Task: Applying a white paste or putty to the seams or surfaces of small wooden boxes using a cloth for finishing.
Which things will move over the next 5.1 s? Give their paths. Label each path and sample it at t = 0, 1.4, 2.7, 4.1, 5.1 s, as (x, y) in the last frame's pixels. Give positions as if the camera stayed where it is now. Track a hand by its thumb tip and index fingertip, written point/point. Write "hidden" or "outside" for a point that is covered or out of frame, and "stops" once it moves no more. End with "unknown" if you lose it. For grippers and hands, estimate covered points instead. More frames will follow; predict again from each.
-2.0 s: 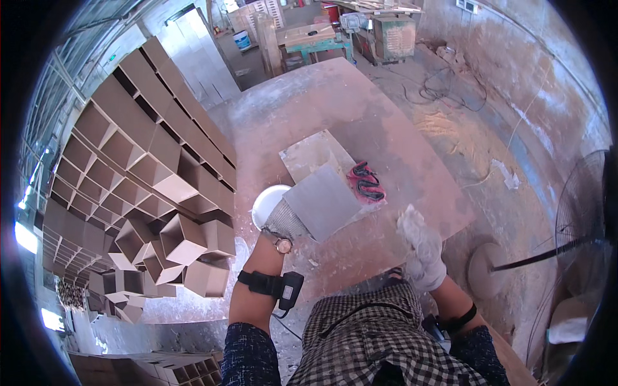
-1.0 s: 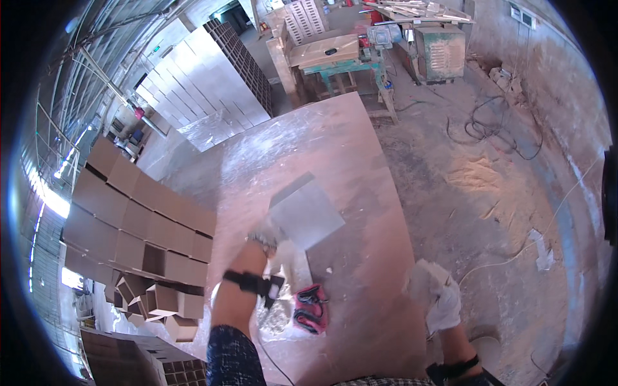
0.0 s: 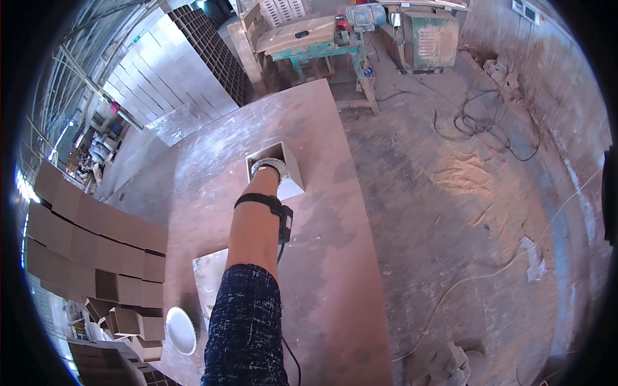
white-coated wooden box: (276, 170) (269, 163) (217, 201) stops
small brown wooden box: (124, 321) (124, 321) (124, 321) (182, 383) (188, 376)
paste-soaked white cloth pad: (446, 365) hidden (210, 358) (240, 340) (170, 372)
left hand: (284, 167)/(280, 165) (275, 172)/(278, 169) (148, 347)/(141, 336) outside/(181, 385) outside/(184, 377)
right hand: (451, 350)/(453, 334) outside (241, 373)/(224, 363) (242, 355)/(236, 330) (168, 380)/(165, 366)

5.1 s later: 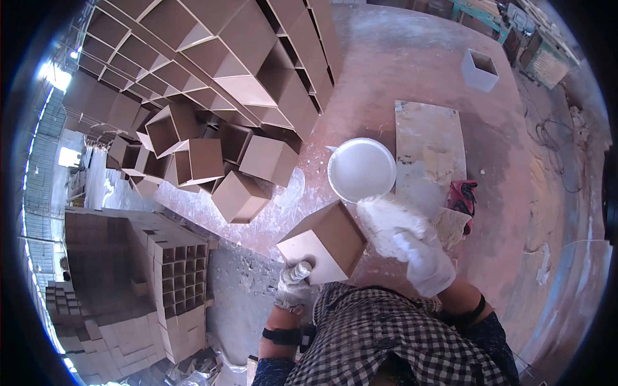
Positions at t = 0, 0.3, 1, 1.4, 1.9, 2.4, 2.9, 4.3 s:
small brown wooden box: (323, 245) (314, 244) (273, 239) (262, 249) (255, 230) (274, 219) (261, 223) (248, 236)
paste-soaked white cloth pad: (382, 222) (358, 217) (302, 265) (300, 225) (285, 257) (347, 231) (289, 203) (311, 233)
left hand: (304, 265)/(307, 248) (323, 274)/(324, 248) (254, 260)/(266, 231) (247, 268)/(254, 250) (268, 252)/(270, 229) (281, 240)/(289, 220) (258, 248)/(265, 234) (248, 259)/(254, 243)
right hand: (398, 232)/(379, 209) (355, 233)/(345, 213) (301, 278)/(283, 256) (297, 234)/(291, 215) (302, 268)/(286, 251) (332, 222)/(326, 219) (272, 223)/(265, 210) (312, 235)/(301, 224)

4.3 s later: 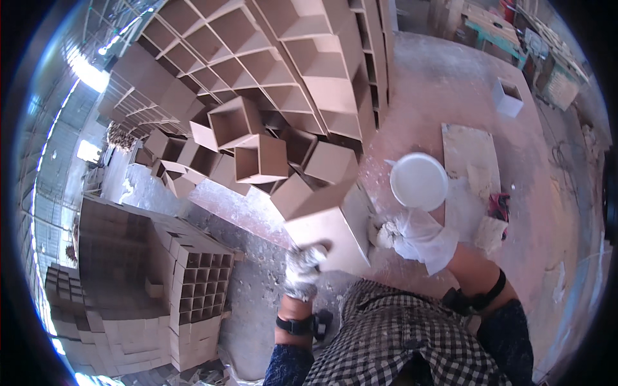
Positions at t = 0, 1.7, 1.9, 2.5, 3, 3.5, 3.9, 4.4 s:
small brown wooden box: (330, 229) (344, 232) (334, 226) (347, 209) (374, 226) (391, 243) (390, 245) (382, 246)
paste-soaked white cloth pad: (384, 232) (379, 191) (380, 211) (413, 225) (426, 224) (426, 239) (408, 261) (438, 247)
left hand: (326, 253)/(328, 239) (315, 246)/(322, 217) (306, 240)/(315, 213) (347, 232)/(337, 206) (377, 258)/(378, 245) (383, 276)/(390, 263) (386, 281)/(394, 264) (382, 280)/(388, 267)
right hand: (388, 231)/(379, 221) (391, 211)/(383, 181) (385, 222)/(375, 186) (409, 239)/(405, 219) (426, 230)/(426, 211) (427, 242)/(423, 225) (403, 278)/(401, 258) (434, 254)/(429, 236)

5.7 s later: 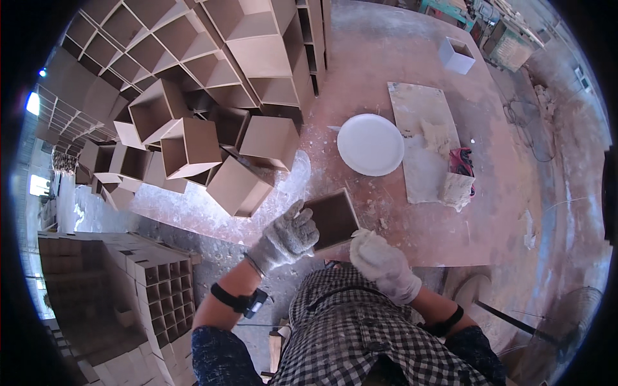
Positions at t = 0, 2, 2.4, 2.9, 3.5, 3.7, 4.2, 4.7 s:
small brown wooden box: (328, 222) (328, 204) (329, 206) (326, 201) (336, 208) (334, 208) (326, 218) (323, 218)
paste-soaked white cloth pad: (365, 251) (372, 191) (354, 217) (352, 200) (375, 197) (361, 217) (360, 200) (354, 252)
left hand: (310, 247)/(316, 234) (352, 235)/(345, 226) (321, 238)/(319, 226) (327, 234)/(324, 223) (345, 238)/(340, 213) (318, 236)/(321, 223) (317, 249)/(317, 228) (313, 251)/(312, 238)
right hand: (367, 259)/(358, 241) (373, 201)/(363, 185) (357, 226)/(346, 208) (354, 210)/(347, 197) (372, 208)/(373, 188) (358, 234)/(355, 211) (355, 216)/(347, 199) (353, 270)/(343, 259)

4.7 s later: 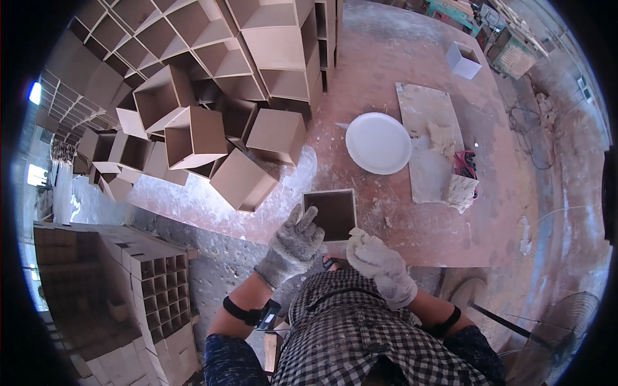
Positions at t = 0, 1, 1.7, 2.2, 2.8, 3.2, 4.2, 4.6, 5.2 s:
small brown wooden box: (329, 215) (332, 214) (339, 224) (339, 224) (339, 213) (329, 215) (331, 218) (336, 219) (344, 220)
paste-soaked white cloth pad: (362, 250) (433, 190) (421, 182) stops
crumpled beige rag: (441, 137) (441, 137) (441, 137) (441, 137) (440, 135) (459, 141) (454, 144) (449, 150) (449, 150)
left hand: (318, 248)/(318, 235) (333, 225)/(339, 207) (336, 239)/(342, 221) (340, 233)/(346, 216) (339, 229)/(343, 212) (337, 227)/(342, 210) (323, 236)/(330, 220) unknown
right hand: (359, 268)/(350, 257) (438, 208)/(424, 190) (447, 216)/(455, 182) (452, 203)/(454, 176) (432, 152)/(433, 130) (451, 140)/(448, 129) (441, 179)/(447, 150) (426, 199)/(431, 170) (418, 196)/(420, 166)

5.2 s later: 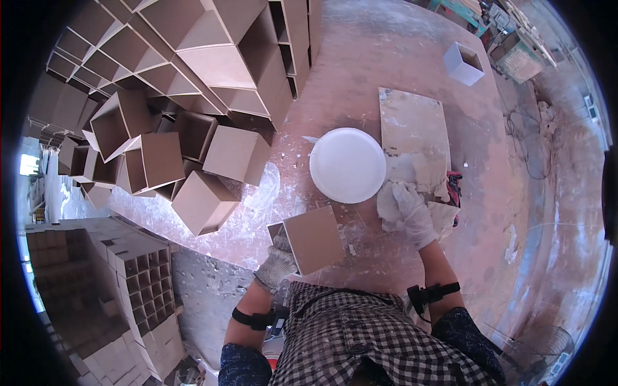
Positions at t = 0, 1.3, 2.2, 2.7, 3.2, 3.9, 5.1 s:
small brown wooden box: (308, 240) (323, 236) (314, 235) (319, 227) (320, 225) (315, 237) (321, 243)
paste-soaked white cloth pad: (394, 204) (376, 168) (332, 223) (329, 270) (336, 268) (390, 258) (340, 235)
left hand: (301, 254)/(306, 238) (322, 245)/(323, 226) (323, 238)/(324, 219) (316, 238)/(324, 222) (323, 243)/(326, 225) (314, 245)/(319, 226) (344, 252)/(343, 223)
right hand: (391, 217)/(396, 186) (389, 176)/(383, 162) (335, 235)/(325, 216) (328, 274)/(319, 264) (328, 275)/(316, 257) (375, 270)/(371, 248) (338, 252)/(333, 230)

